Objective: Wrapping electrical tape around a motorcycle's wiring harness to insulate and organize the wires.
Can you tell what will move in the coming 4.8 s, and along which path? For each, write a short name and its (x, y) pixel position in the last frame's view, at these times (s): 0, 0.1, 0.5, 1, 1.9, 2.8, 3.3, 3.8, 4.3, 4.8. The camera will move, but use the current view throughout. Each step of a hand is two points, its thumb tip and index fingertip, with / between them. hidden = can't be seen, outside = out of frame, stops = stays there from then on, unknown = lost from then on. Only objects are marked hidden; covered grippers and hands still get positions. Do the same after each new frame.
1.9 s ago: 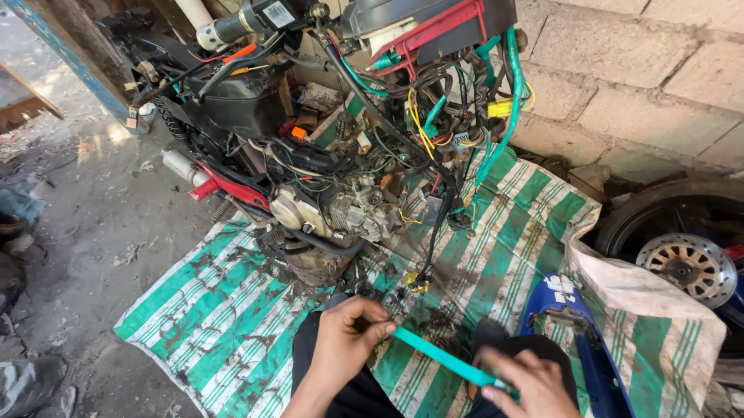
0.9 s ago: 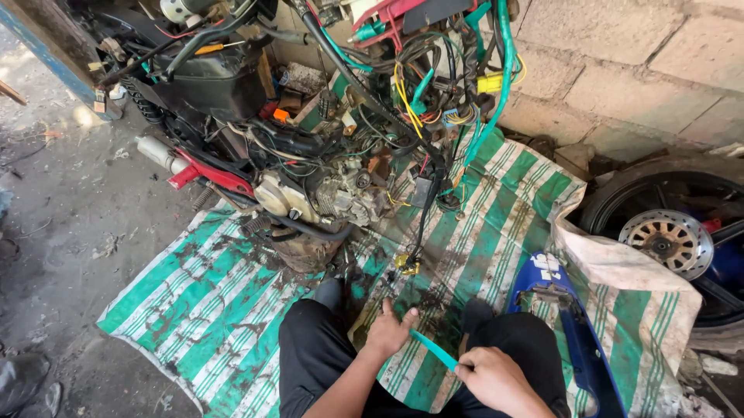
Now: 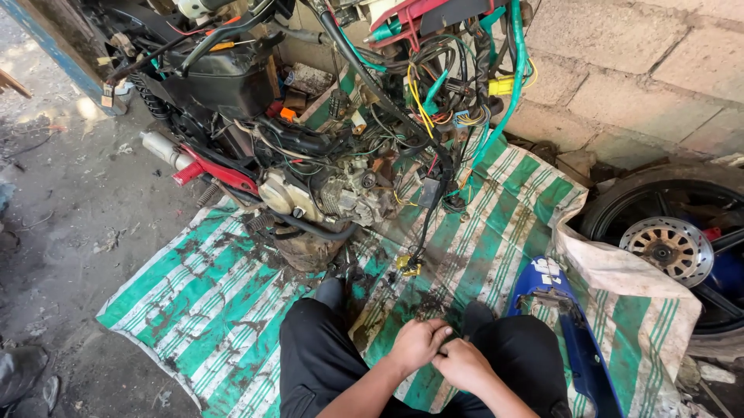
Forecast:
strip of green electrical tape: hidden hidden hidden (443, 255) (460, 328) (556, 232) (470, 125) (487, 126) (484, 160) (489, 146)
wiring harness bundle: (436, 114) (436, 114) (436, 114) (436, 114) (436, 114) (432, 98) (432, 111) (453, 100) (452, 124) (450, 123)
left hand: (446, 331)/(445, 335) (440, 328)/(438, 332) (390, 301)/(384, 309) (420, 235)/(413, 201) (451, 320)/(450, 282) (433, 106)/(423, 79) (418, 88)/(408, 73) (445, 106)/(444, 111) (434, 116)/(431, 118) (419, 127)/(426, 130)
right hand: (436, 361)/(444, 370) (432, 358)/(440, 369) (472, 384)/(469, 386) (516, 404)/(516, 384) (481, 329)/(479, 321) (521, 195)/(540, 174) (450, 129)/(472, 120) (466, 139)/(492, 122) (461, 154)/(484, 155) (463, 131)/(491, 146)

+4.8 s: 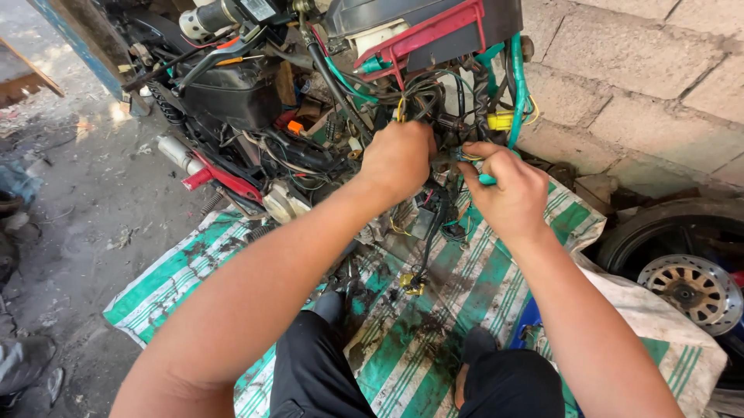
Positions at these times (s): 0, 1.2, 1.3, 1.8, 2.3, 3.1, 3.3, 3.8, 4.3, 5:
strip of green electrical tape: (487, 180) (464, 167) (482, 155) (501, 138) (484, 148) (504, 118) (479, 125) (462, 101) (462, 109) (461, 130)
wiring harness bundle: (446, 153) (436, 157) (445, 158) (459, 147) (452, 152) (450, 141) (446, 141) (442, 138) stops
motorcycle handlebar with instrument cluster: (430, 29) (433, 22) (442, 26) (459, 6) (435, 9) stops
left hand: (417, 153)/(425, 157) (445, 216)/(451, 197) (446, 206)/(451, 178) (458, 200)/(438, 156) (449, 149)/(450, 145) (435, 146)/(437, 121) (434, 146)/(437, 120) (445, 154)/(441, 118) (419, 150)/(427, 126) (428, 147)/(437, 135)
right hand: (462, 162)/(489, 182) (450, 162)/(465, 167) (457, 160)/(477, 157) (479, 158)/(497, 148) (468, 164)/(482, 159) (476, 137)/(496, 125) (456, 147)/(475, 129) (439, 132)/(457, 115) (444, 139)/(457, 120) (450, 146)/(466, 131)

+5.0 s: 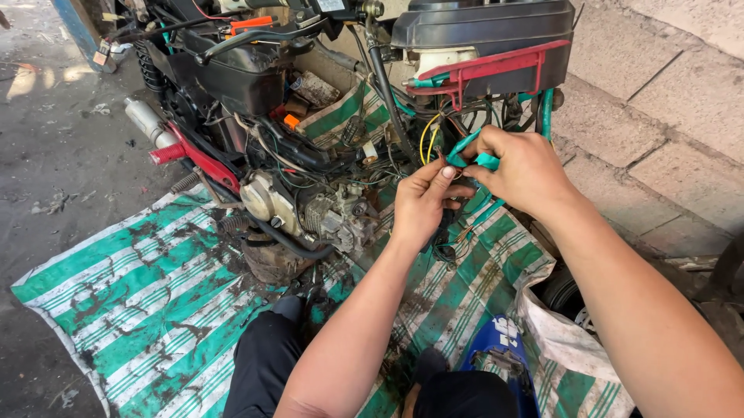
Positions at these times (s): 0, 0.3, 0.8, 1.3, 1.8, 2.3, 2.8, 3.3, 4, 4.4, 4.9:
strip of green electrical tape: (488, 161) (485, 141) (487, 125) (496, 128) (495, 128) (500, 157) (489, 161) (484, 159) (493, 145) (488, 140) (493, 136)
wiring harness bundle: (458, 166) (459, 167) (456, 156) (460, 157) (461, 161) (462, 160) (455, 164) (454, 160) (458, 156) stops
left hand: (447, 171)/(455, 161) (450, 172)/(458, 161) (461, 170)/(471, 164) (451, 170)/(456, 155) (457, 166)/(474, 167) (453, 167)/(456, 159) (451, 180)/(448, 159) (451, 170)/(427, 164) (461, 165)/(447, 159) (464, 163)/(454, 150) (467, 165)/(457, 147)
right hand: (473, 173)/(495, 162) (463, 164)/(487, 151) (461, 144)/(483, 131) (466, 140)/(490, 134) (463, 144)/(490, 134) (477, 175)/(497, 157) (470, 169)/(490, 165) (469, 166)/(483, 165) (473, 159)/(485, 154) (474, 157)/(480, 146) (472, 164)/(485, 144)

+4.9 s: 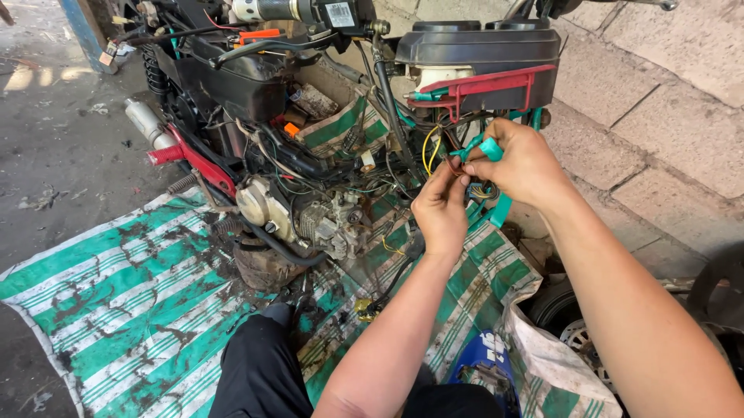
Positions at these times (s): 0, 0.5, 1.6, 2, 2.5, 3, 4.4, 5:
strip of green electrical tape: (492, 150) (497, 147) (491, 144) (490, 139) (530, 191) (483, 182) (505, 143) (527, 173)
left hand: (467, 176)/(458, 158) (456, 181)/(447, 160) (452, 182)/(456, 163) (466, 171)/(470, 162) (461, 170)/(471, 168) (458, 168)/(464, 165) (464, 175)/(475, 174) (455, 194)/(471, 170)
right hand: (471, 175)/(484, 157) (472, 166)/(491, 155) (469, 165)/(483, 146) (476, 161)/(484, 143) (509, 151)/(512, 143) (464, 192)/(480, 174) (474, 158)/(500, 144) (523, 186)/(521, 172)

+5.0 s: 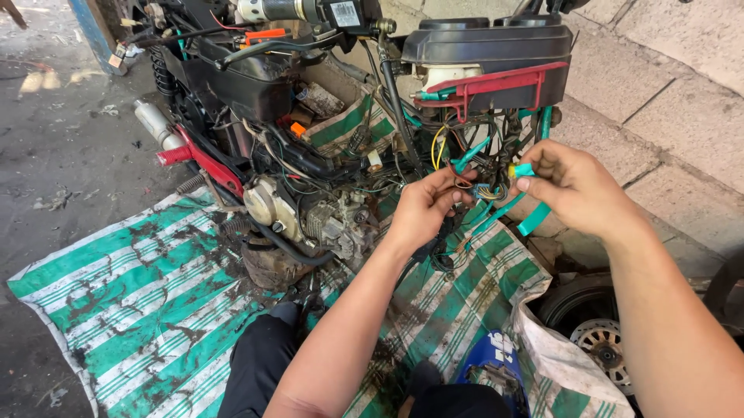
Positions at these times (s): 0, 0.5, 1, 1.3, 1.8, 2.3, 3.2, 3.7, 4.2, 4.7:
strip of green electrical tape: (529, 174) (490, 184) (490, 181) (517, 207) (543, 236) (490, 193) (494, 219) (492, 211) (489, 208) (480, 187)
left hand: (457, 196)/(473, 172) (459, 185)/(462, 170) (463, 182)/(461, 169) stops
right hand: (525, 188)/(523, 173) (490, 194)/(490, 184) (495, 185)/(490, 182) (508, 184)/(497, 174) (517, 190)/(506, 179) (495, 197)/(497, 159) (490, 195)/(489, 179) (484, 183)/(488, 171) (488, 183)/(496, 166) (491, 185)/(492, 162)

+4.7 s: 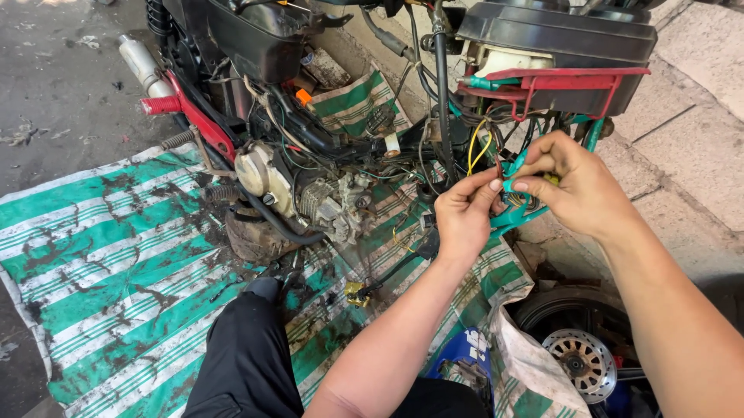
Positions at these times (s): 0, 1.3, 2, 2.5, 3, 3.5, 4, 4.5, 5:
strip of green electrical tape: (511, 189) (511, 177) (507, 182) (504, 180) (499, 177) (494, 180) (499, 202) (500, 181) (515, 184)
wiring harness bundle: (505, 174) (504, 169) (505, 174) (504, 172) (499, 168) (493, 170) (486, 174) (498, 170) (493, 172)
left hand: (497, 186)/(499, 174) (498, 180)/(500, 171) (493, 182)/(499, 173) (495, 182)/(499, 173) (492, 183)/(484, 157) (484, 183)/(481, 173) (477, 187)/(480, 186) (483, 193)/(493, 181) (480, 195)/(481, 188)
right hand: (523, 188)/(530, 163) (522, 181)/(526, 157) (528, 177)/(538, 155) (520, 178)/(531, 152) (510, 176)/(543, 143) (503, 176)/(541, 148) (500, 177)/(533, 167) (505, 191)/(502, 180) (506, 205)/(540, 186)

